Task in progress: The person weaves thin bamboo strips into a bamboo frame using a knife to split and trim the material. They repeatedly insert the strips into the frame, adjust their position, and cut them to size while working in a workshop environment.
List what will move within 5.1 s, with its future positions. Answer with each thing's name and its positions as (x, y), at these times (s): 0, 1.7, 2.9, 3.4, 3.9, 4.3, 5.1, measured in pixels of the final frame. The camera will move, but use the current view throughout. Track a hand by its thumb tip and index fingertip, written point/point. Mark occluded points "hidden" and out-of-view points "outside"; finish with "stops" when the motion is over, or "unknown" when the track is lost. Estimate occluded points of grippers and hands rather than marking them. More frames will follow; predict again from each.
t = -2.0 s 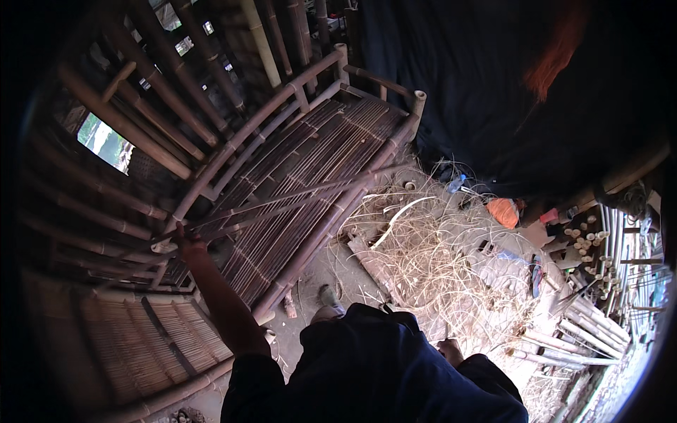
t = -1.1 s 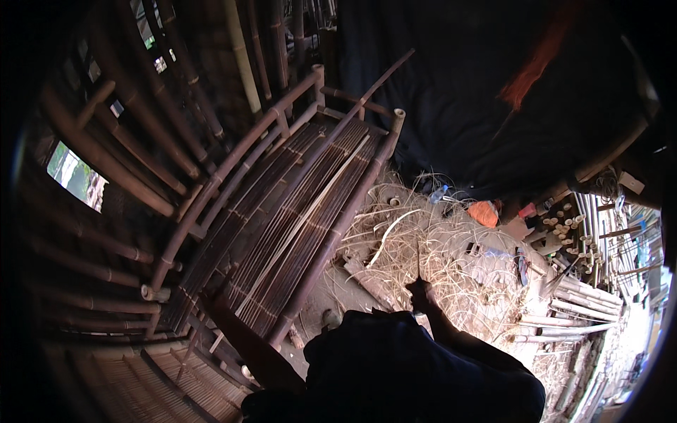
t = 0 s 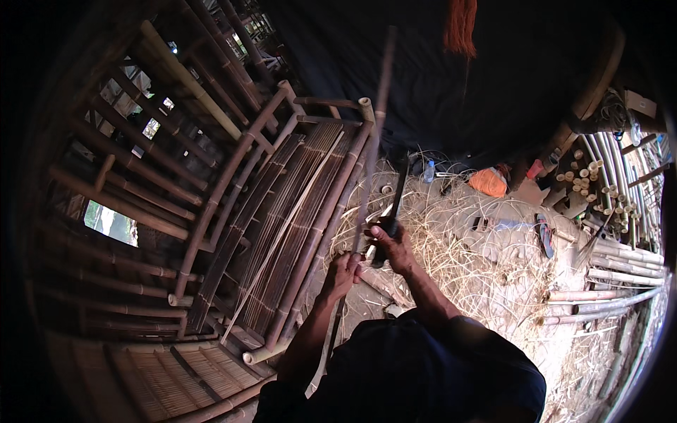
large knife with dark handle: (392, 211) (316, 196) (297, 264) (351, 158) (317, 231) (313, 207) (280, 291)
long thin bamboo strip: (360, 227) (295, 268) (276, 271) (303, 274) (271, 270) (287, 264) (281, 266)
left hand: (355, 255)/(361, 261) (294, 354)/(288, 331) (294, 303)/(281, 277) (293, 368)/(281, 342) (274, 300)/(276, 289) (292, 320)/(289, 302) (293, 284)/(285, 267)
right hand: (376, 226)/(378, 221) (328, 216)/(351, 205) (300, 268)/(315, 260) (356, 167)/(372, 179) (314, 236)/(331, 231) (319, 220)/(343, 220) (297, 304)/(304, 287)

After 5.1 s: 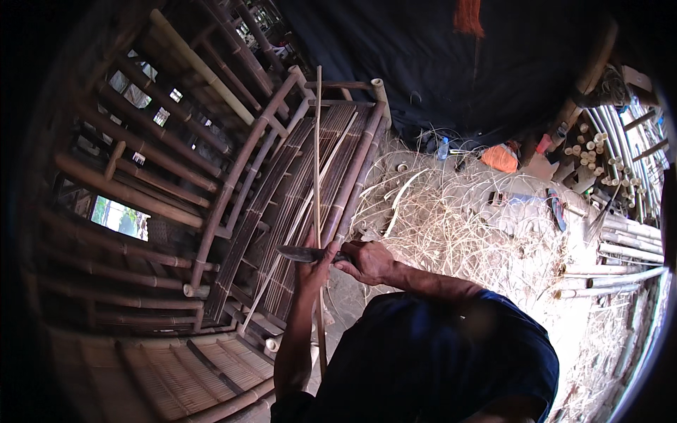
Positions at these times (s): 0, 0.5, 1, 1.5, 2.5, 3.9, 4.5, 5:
large knife with dark handle: (317, 255) (385, 102) (374, 241) (373, 247) (400, 275) (395, 233) (391, 242) (466, 144)
long thin bamboo strip: (317, 227) (338, 248) (199, 290) (344, 292) (392, 274) (388, 253) (376, 286) (379, 305)
left hand: (332, 244)/(321, 230) (324, 354)/(310, 325) (253, 329)/(242, 310) (367, 344)/(352, 326) (393, 310)/(388, 299) (363, 324)/(358, 301) (365, 340)/(368, 326) (348, 382)/(350, 369)
right hand: (337, 266)/(341, 250) (395, 113)/(402, 114) (370, 265)/(370, 261) (356, 256)/(357, 261) (412, 286)/(425, 275) (384, 253)/(389, 257) (405, 252)/(428, 243) (473, 161)/(487, 175)

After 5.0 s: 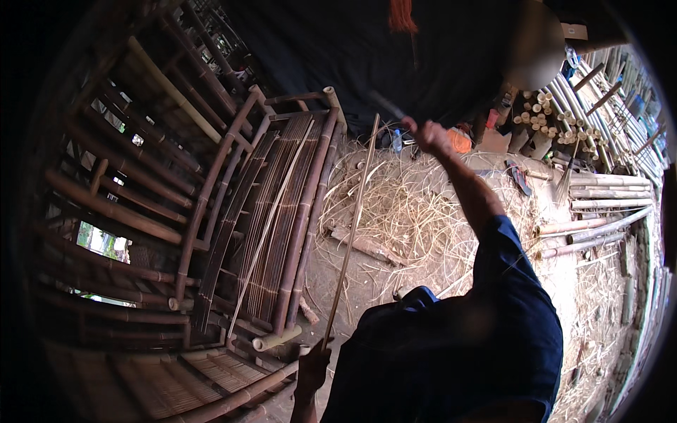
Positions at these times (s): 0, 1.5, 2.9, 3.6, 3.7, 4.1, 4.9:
large knife with dark handle: (398, 113) (338, 270) (329, 199) (356, 170) (357, 168) (392, 169) (378, 178)
long thin bamboo strip: (345, 264) (333, 255) (325, 222) (328, 264) (321, 272) (321, 292) (350, 269)
left hand: (328, 348)/(329, 335) (349, 278)/(345, 272) (329, 237)/(337, 237) (327, 331)/(328, 317) (316, 347)/(318, 335) (317, 358)/(315, 347) (326, 371)/(329, 377)
right hand: (405, 124)/(424, 137) (351, 277)/(359, 264) (327, 210)/(347, 211) (355, 170)/(372, 182) (347, 173)/(364, 176) (382, 167)/(388, 183) (374, 179)/(385, 175)

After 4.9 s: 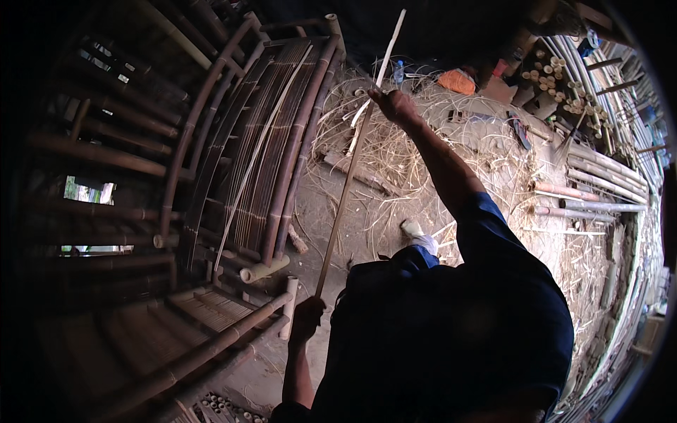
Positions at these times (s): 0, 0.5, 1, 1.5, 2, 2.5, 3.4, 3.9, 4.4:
large knife with dark handle: (378, 94) (373, 167) (462, 31) (413, 142) (411, 93) (414, 94) (378, 113) (417, 74) (371, 146)
long thin bamboo strip: (347, 185) (366, 163) (388, 174) (389, 165) (391, 159) (394, 159) (379, 178) (362, 205) (362, 209)
left hand: (320, 304)/(324, 310) (365, 214)/(363, 221) (349, 337)/(347, 345) (395, 191)/(394, 197) (391, 250)/(384, 240) (377, 261)/(366, 253) (387, 223)/(382, 218) (362, 290)/(355, 276) (366, 241)/(355, 233)
right hand: (374, 94)/(385, 92) (386, 174)/(394, 164) (470, 38)/(479, 52) (417, 142)/(421, 147) (419, 99)/(429, 103) (405, 96)/(404, 105) (394, 119)/(399, 115) (413, 78)/(426, 87) (384, 151)/(397, 148)

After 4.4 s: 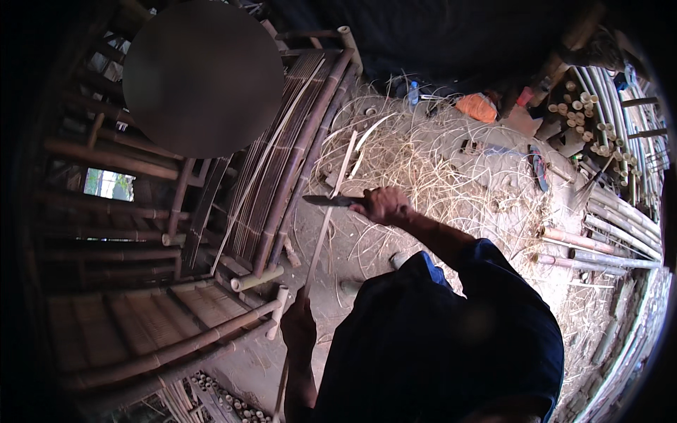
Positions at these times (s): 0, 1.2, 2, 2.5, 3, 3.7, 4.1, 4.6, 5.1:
large knife with dark handle: (341, 201) (334, 197) (240, 131) (249, 101) (238, 98) (225, 119) (242, 110) (251, 107) (236, 159)
long thin bamboo strip: (312, 270) (180, 294) (220, 159) (204, 144) (200, 139) (210, 152) (206, 146) (212, 156) (221, 187)
left hand: (307, 301)/(302, 289) (162, 296)/(164, 285) (207, 190)/(207, 194) (188, 161)/(195, 164) (184, 152)/(189, 152) (193, 164)/(198, 164) (170, 196)/(170, 203) (185, 191)/(185, 203) (214, 198)/(216, 209)
right hand: (351, 210)/(371, 203) (329, 213)/(337, 214) (232, 140)/(234, 146) (238, 108)/(244, 113) (226, 107)/(231, 109) (217, 125)/(218, 129) (232, 117)/(233, 119) (243, 114)/(247, 118) (240, 158)/(239, 153)

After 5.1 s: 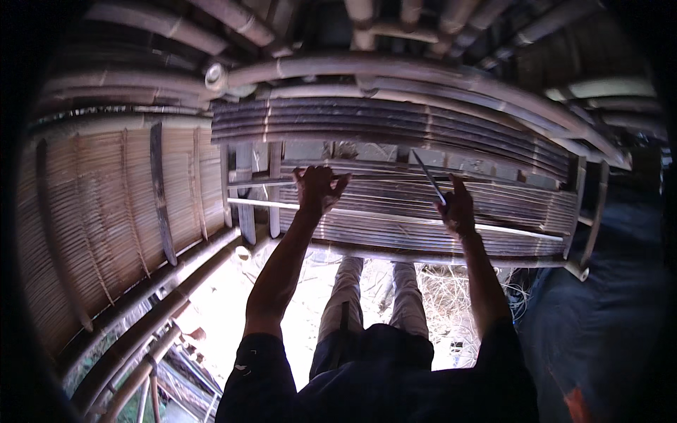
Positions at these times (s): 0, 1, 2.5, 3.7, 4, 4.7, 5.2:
large knife with dark handle: (435, 186) (444, 174) (467, 350) (341, 393) (466, 400) (519, 403) (455, 416)
long thin bamboo strip: (376, 178) (357, 155) hidden hidden hidden hidden hidden
long thin bamboo strip: (397, 218) (397, 218) (423, 328) (365, 390) (385, 409) (394, 397) (391, 421)
left hand: (350, 178)/(331, 184) (351, 159)/(336, 147) (309, 311)/(310, 307) (352, 399)/(361, 383) (335, 411)/(350, 406) (295, 407)/(308, 403) outside/(378, 414)
right hand: (438, 203)/(446, 194) (437, 181)/(444, 169) (463, 352)/(453, 339) (339, 403)/(358, 391) (449, 409)/(453, 395) (508, 413)/(509, 398) outside/(456, 406)

